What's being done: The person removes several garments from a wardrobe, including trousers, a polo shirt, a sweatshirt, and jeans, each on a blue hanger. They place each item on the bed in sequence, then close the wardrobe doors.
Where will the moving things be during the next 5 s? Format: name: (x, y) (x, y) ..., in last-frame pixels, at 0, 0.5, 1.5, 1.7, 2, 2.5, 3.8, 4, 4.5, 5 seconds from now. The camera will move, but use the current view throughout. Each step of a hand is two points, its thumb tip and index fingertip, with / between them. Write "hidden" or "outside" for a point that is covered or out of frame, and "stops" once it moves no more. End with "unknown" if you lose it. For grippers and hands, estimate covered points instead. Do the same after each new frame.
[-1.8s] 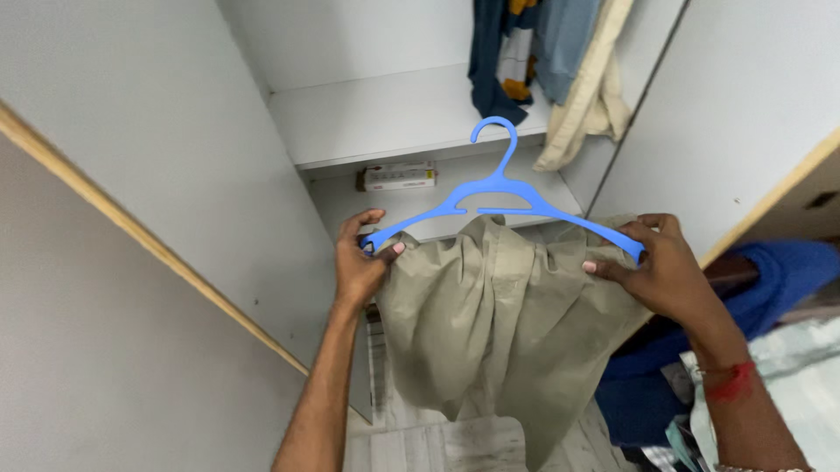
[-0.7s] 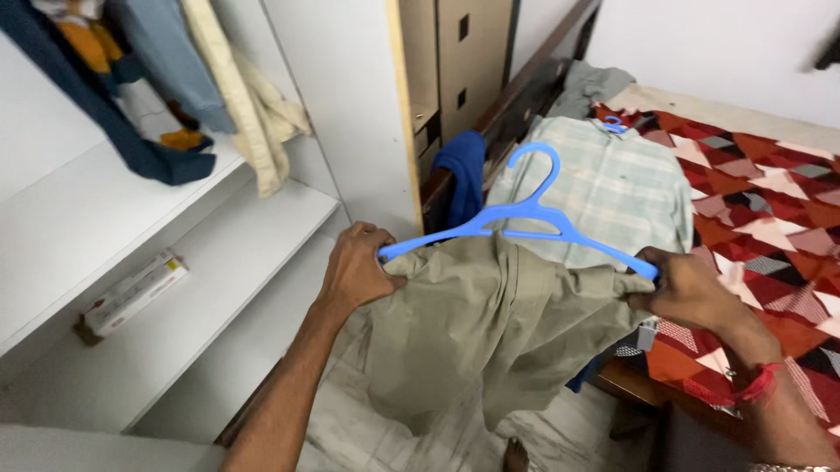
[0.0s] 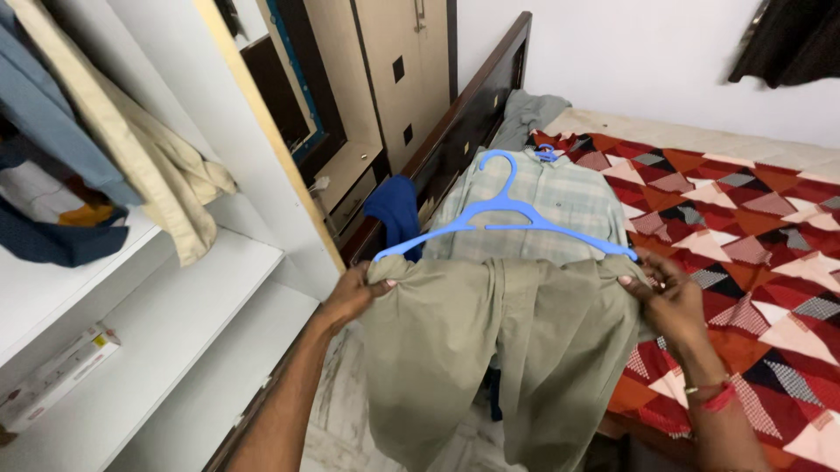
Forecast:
olive trousers on blue hanger: (496, 341) (535, 304) (520, 258) (522, 248) (524, 212) (531, 189) (525, 204) stops
left hand: (396, 283)/(389, 271) (440, 248)/(428, 242) (450, 210)/(448, 205) (440, 203)/(439, 202) (450, 166)/(446, 165) (456, 148)/(451, 152) (477, 186)/(487, 172) (482, 186)/(480, 174) (493, 153)/(490, 155) (492, 124)/(489, 124)
right hand: (624, 279)/(633, 250) (662, 261)/(674, 255) (641, 242)/(647, 236) (632, 228)/(637, 221) (629, 188)/(636, 183) (613, 164)/(615, 162) (557, 202)/(571, 187) (553, 197)/(562, 192) (559, 156)/(562, 159) (574, 132)/(565, 139)

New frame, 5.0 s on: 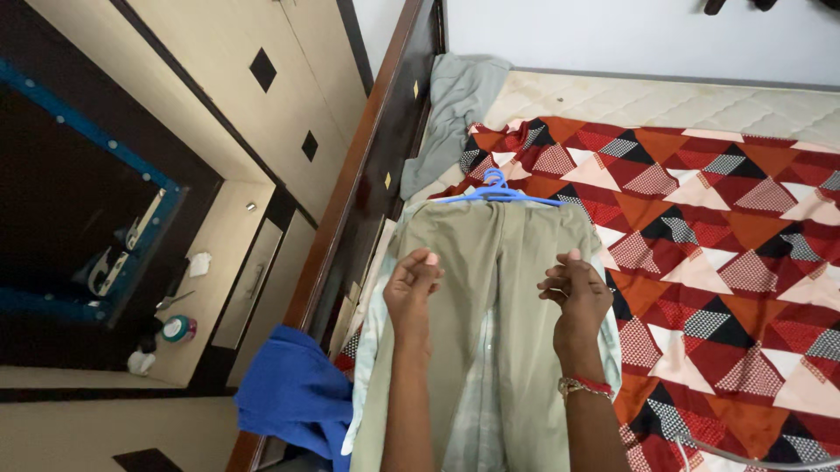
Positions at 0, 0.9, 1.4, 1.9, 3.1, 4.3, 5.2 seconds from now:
left hand: (433, 262)/(427, 251) (467, 364)/(459, 353) outside outside unknown
right hand: (574, 255)/(559, 260) (640, 319)/(616, 333) (633, 400)/(613, 414) outside outside outside unknown

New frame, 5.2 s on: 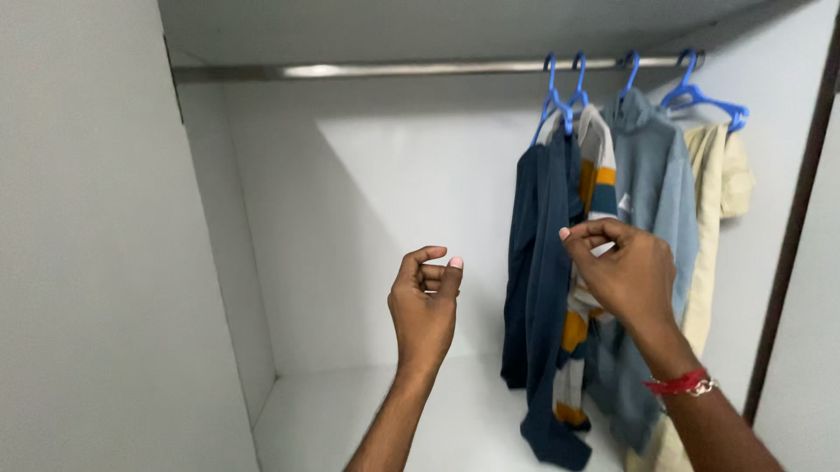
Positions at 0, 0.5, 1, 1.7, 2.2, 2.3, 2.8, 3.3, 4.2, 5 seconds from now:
navy track pants on blue hanger: (541, 282) (541, 282) (560, 223) (541, 228) (532, 232) (536, 236) (542, 306) (548, 384) outside outside
left hand: (458, 263)/(445, 256) (454, 153)/(435, 126) (405, 89)/(400, 34) (448, 120)/(438, 109) (411, 151)/(396, 144) (404, 152)/(384, 145) (420, 190)/(416, 217) (421, 308)/(421, 312) outside outside
right hand: (566, 236)/(574, 238) (573, 144)/(618, 97) (580, 123)/(606, 90) (606, 74)/(611, 78) (650, 56)/(648, 64) (656, 61)/(659, 71) (723, 130)/(703, 147) (747, 216)/(729, 230) outside/(626, 454) outside

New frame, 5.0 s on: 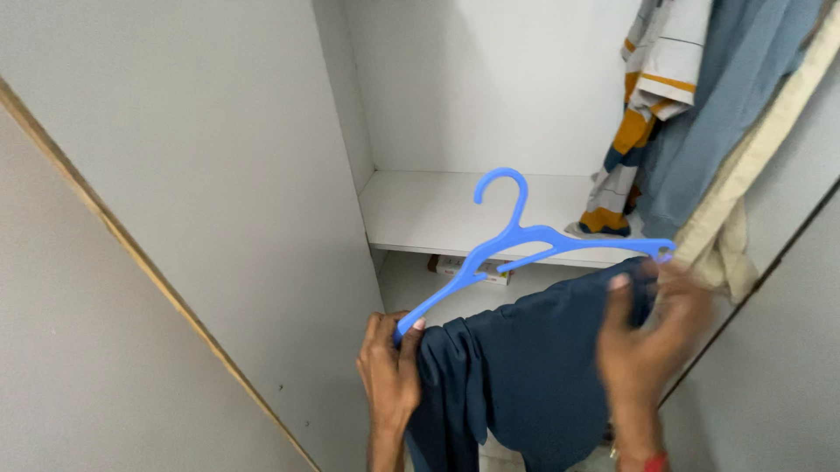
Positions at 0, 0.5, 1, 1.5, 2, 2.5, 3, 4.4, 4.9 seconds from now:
navy track pants on blue hanger: (518, 367) (484, 373) (492, 391) (522, 399) (536, 426) (627, 469) outside outside outside
left hand: (418, 317)/(412, 316) (400, 324)/(397, 319) (397, 324)/(395, 319) (443, 354)/(434, 307) (453, 350)/(451, 316) (524, 351)/(512, 338) (549, 389)/(534, 341) outside outside
right hand: (615, 276)/(655, 260) (496, 325)/(493, 308) (603, 373)/(638, 305) (673, 375)/(694, 351) outside/(695, 454) outside outside unknown

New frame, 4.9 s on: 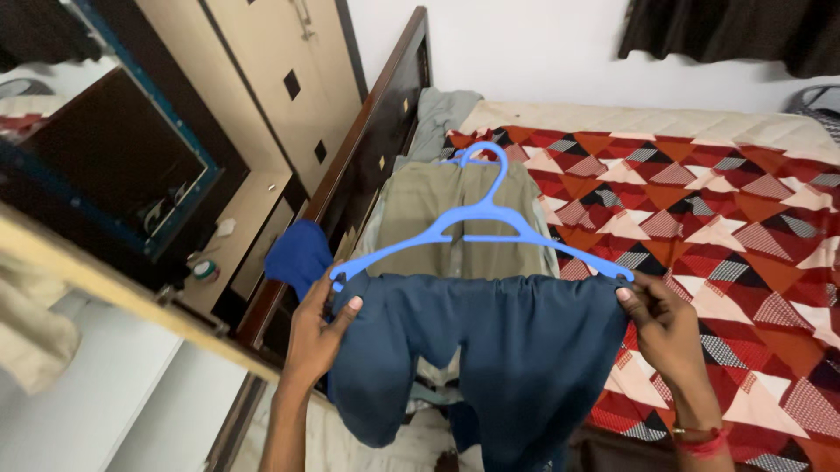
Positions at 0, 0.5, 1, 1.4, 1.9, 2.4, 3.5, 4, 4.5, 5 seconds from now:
navy track pants on blue hanger: (472, 347) (448, 307) (447, 269) (447, 235) (446, 233) (444, 220) stops
left hand: (361, 300)/(341, 265) (359, 255)/(348, 243) (380, 215)/(370, 210) (391, 182)/(381, 176) (404, 178)/(379, 163) (396, 158)/(393, 161) (369, 199)/(366, 197) (360, 229)/(357, 225) (360, 300)/(358, 295) (314, 424)/(311, 417)
right hand: (621, 294)/(623, 277) (577, 250)/(584, 243) (548, 198)/(548, 198) (531, 177)/(531, 178) (506, 173)/(521, 162) (491, 163)/(493, 161) (501, 191)/(495, 192) (508, 218)/(499, 222) (524, 266)/(513, 262) (470, 320)/(461, 324)

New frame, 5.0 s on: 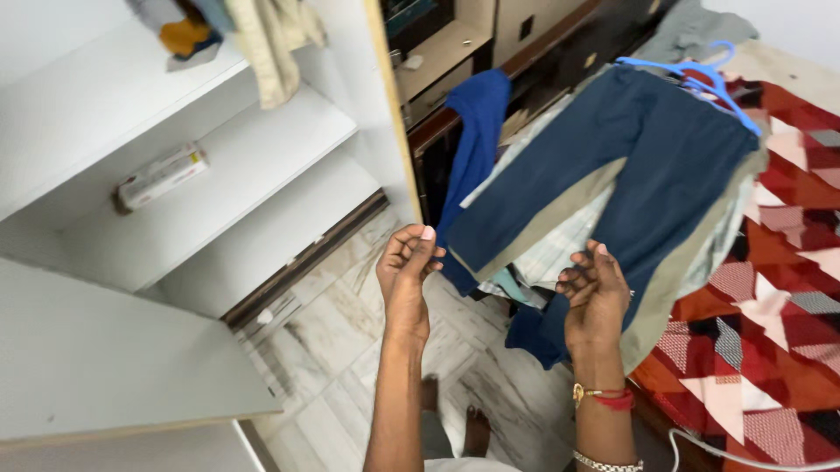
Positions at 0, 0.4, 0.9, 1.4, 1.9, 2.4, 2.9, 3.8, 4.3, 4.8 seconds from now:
striped polo shirt on blue hanger: (177, 29) (177, 29) (177, 29) (177, 29) (177, 29) (177, 29) (177, 29) outside outside outside
left hand: (429, 235)/(427, 231) (297, 246)/(300, 242) (196, 220)/(197, 215) (128, 169)/(131, 167) (105, 88)/(104, 91) (68, 2)/(65, 9) outside outside outside outside
right hand: (605, 248)/(591, 247) (490, 209)/(482, 212) (350, 172)/(349, 174) (251, 121)/(256, 115) (215, 34)/(219, 33) outside outside outside outside outside

